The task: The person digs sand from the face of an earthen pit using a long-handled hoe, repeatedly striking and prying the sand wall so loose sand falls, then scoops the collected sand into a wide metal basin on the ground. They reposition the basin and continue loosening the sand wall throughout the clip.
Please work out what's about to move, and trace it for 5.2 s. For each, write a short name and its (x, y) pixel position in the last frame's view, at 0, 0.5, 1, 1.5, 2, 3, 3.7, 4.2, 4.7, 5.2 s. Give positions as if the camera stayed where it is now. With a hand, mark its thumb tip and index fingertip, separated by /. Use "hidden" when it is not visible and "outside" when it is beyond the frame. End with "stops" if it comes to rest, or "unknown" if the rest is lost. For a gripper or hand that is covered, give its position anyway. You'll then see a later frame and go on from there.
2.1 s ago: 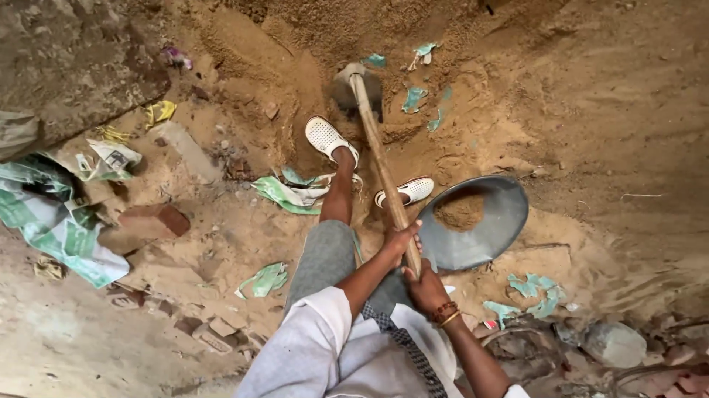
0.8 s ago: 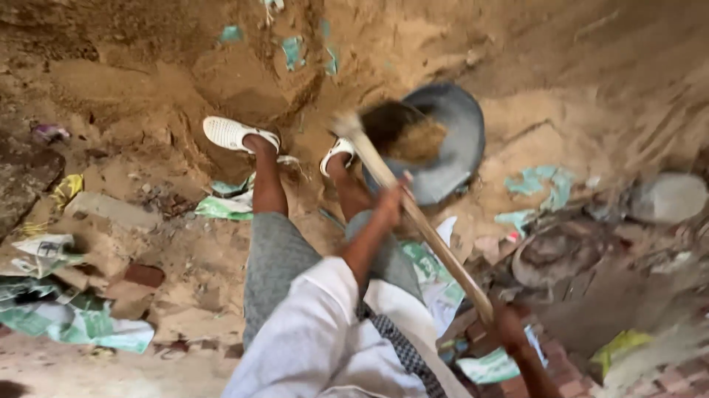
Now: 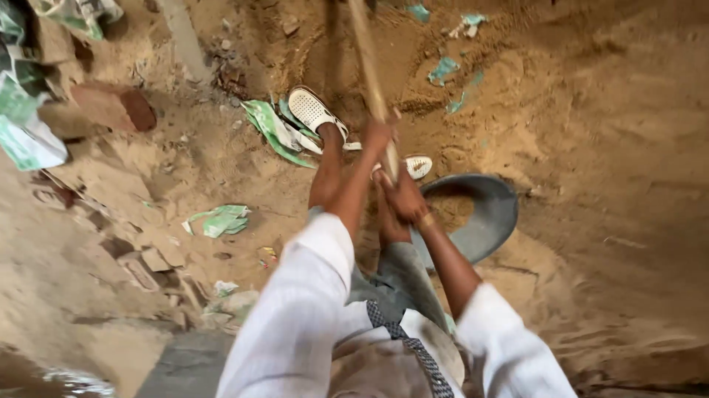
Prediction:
long wooden-handled hoe: (363, 50) (379, 110) (379, 102) (412, 228) (447, 130) outside hidden hidden hidden hidden
left hand: (396, 116)/(392, 124) (419, 176)/(415, 186) (400, 117)/(401, 126) (450, 208)/(437, 214) (453, 43)/(435, 64) outside unknown
right hand: (380, 178)/(390, 163) (398, 227)/(407, 220) (387, 177)/(389, 180) (377, 384)/(396, 376) (471, 323)/(486, 309) (552, 247)/(579, 225) outside outside outside outside

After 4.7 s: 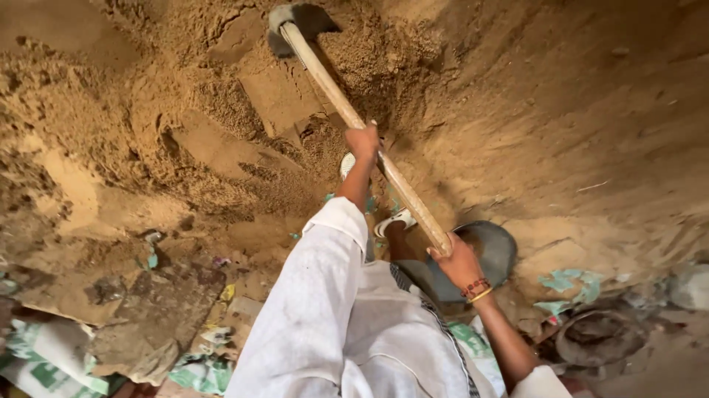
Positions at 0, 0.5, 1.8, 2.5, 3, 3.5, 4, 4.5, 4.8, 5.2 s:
long wooden-handled hoe: (349, 114) (335, 111) (367, 156) (260, 154) (212, 157) (350, 218) (471, 325) (405, 214) (312, 175) (292, 143)
left hand: (374, 122)/(372, 134) (345, 101)/(348, 105) (380, 129)/(378, 130) (341, 188)/(342, 194) (275, 155)/(279, 159) (344, 158)/(345, 168) (473, 296)/(471, 301) (407, 158)/(399, 158) (349, 168)/(348, 172) (364, 200)/(363, 204)
right hand: (430, 250)/(440, 239) (430, 275)/(440, 262) (465, 316)/(480, 299) (358, 258)/(370, 237) (289, 254)/(295, 244) (436, 391)/(436, 364) outside (462, 357)/(472, 332) (358, 299)/(365, 284) (348, 284)/(351, 271)

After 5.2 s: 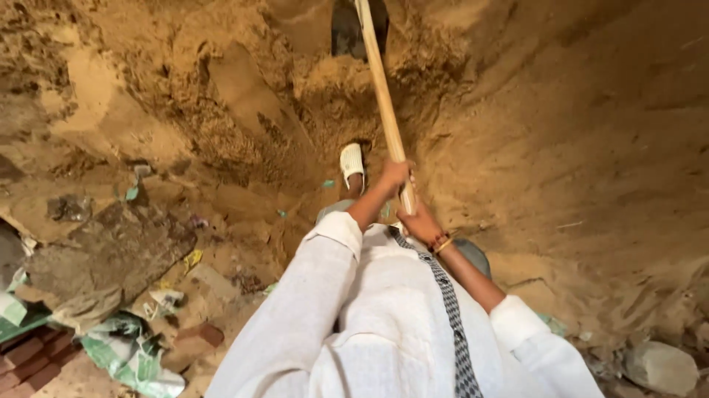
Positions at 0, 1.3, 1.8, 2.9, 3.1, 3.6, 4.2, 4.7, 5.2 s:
long wooden-handled hoe: (381, 88) (308, 34) (303, 45) (229, 117) (234, 121) (245, 119) (249, 83) (174, 73) (222, 122)
left hand: (412, 162)/(410, 166) (312, 136)/(308, 144) (261, 177)/(256, 172) (318, 198)/(319, 204) (306, 208)/(310, 214) (315, 194)/(313, 201) (320, 210)/(309, 215) (272, 155)/(270, 158) (311, 195)/(311, 200)
right hand: (397, 208)/(400, 201) (298, 75)/(311, 91) (296, 64)/(297, 68) (261, 167)/(267, 168) (266, 168)/(280, 166) (265, 151)/(274, 142) (259, 145)/(260, 143) (180, 95)/(185, 94) (227, 135)/(232, 129)

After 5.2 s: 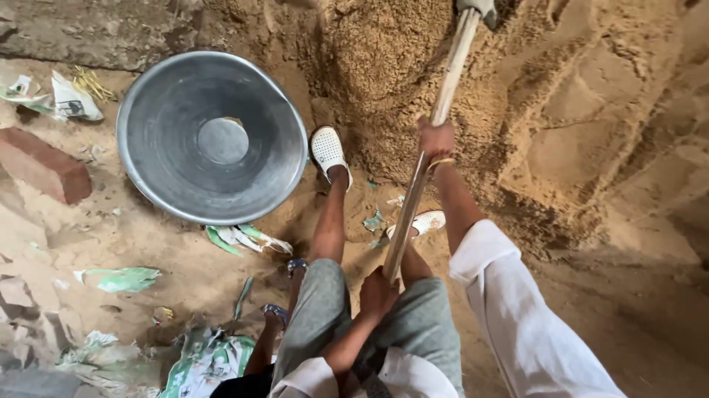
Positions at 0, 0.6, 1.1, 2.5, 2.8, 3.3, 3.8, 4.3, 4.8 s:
long wooden-handled hoe: (439, 116) (523, 198) (566, 169) (643, 255) (515, 238) (514, 240) (631, 231) (521, 121) (501, 117)
left hand: (398, 277)/(388, 270) (380, 311)/(368, 306) (453, 279)/(446, 258) (483, 304)/(477, 282) (415, 325)/(410, 311) (379, 320)/(372, 309) (414, 312)/(405, 295) (456, 280)/(441, 262) (412, 285)/(401, 273)
right hand: (420, 121)/(429, 124) (477, 219)/(483, 214) (530, 176)/(528, 182) (618, 239)/(618, 243) (484, 241)/(484, 245) (491, 233)/(491, 237) (577, 242)/(578, 243) (486, 154)/(490, 159) (474, 133)/(474, 137)

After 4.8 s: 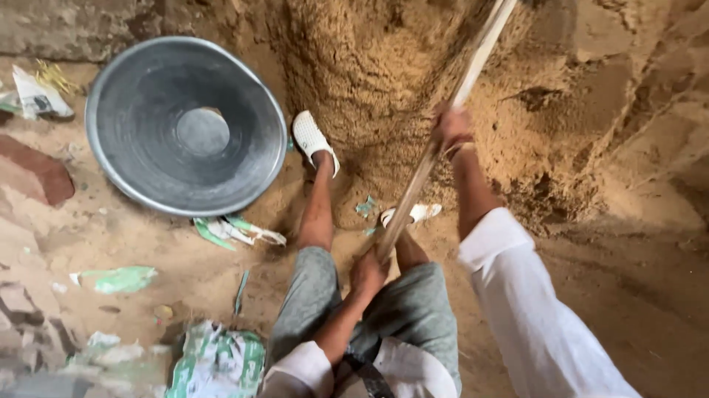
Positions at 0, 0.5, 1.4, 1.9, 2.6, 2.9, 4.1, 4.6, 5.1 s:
long wooden-handled hoe: (463, 91) (518, 171) (500, 173) (489, 190) outside (543, 217) (403, 306) (388, 312) (371, 319)
wide metal basin: (186, 126) (186, 126) (186, 126) (186, 126) (186, 126) (186, 126) (186, 126) (77, 99) (168, 119)
left hand: (392, 263)/(380, 254) (382, 305)/(371, 296) (404, 297)/(398, 279) (337, 289)/(333, 281) outside (532, 323)/(523, 328) (265, 219)/(286, 227) (92, 209)/(99, 220) (139, 165)/(149, 168)
right hand: (440, 110)/(441, 113) (469, 203)/(473, 204) (473, 178)/(483, 184) (464, 204)/(464, 207) outside (521, 211)/(502, 223) outside/(411, 394) unknown

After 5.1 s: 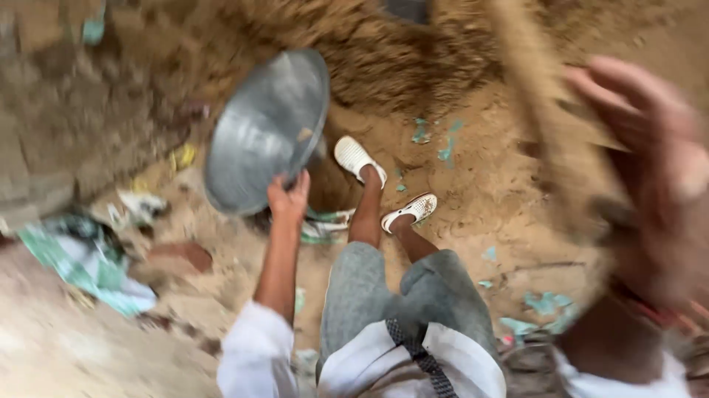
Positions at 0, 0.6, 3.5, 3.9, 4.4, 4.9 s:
long wooden-handled hoe: (532, 77) outside outside outside (452, 32) (458, 106)
wide metal basin: (267, 133) (454, 166) (491, 238) stops
left hand: (283, 175)/(290, 172) (358, 180)/(359, 185) outside outside (457, 101)/(440, 94) (458, 125)/(448, 131)
right hand: (648, 153)/(600, 80) (467, 229)/(459, 225) (463, 189)/(461, 181) (512, 187)/(503, 178) (472, 167)/(460, 151) (464, 263)/(474, 242)

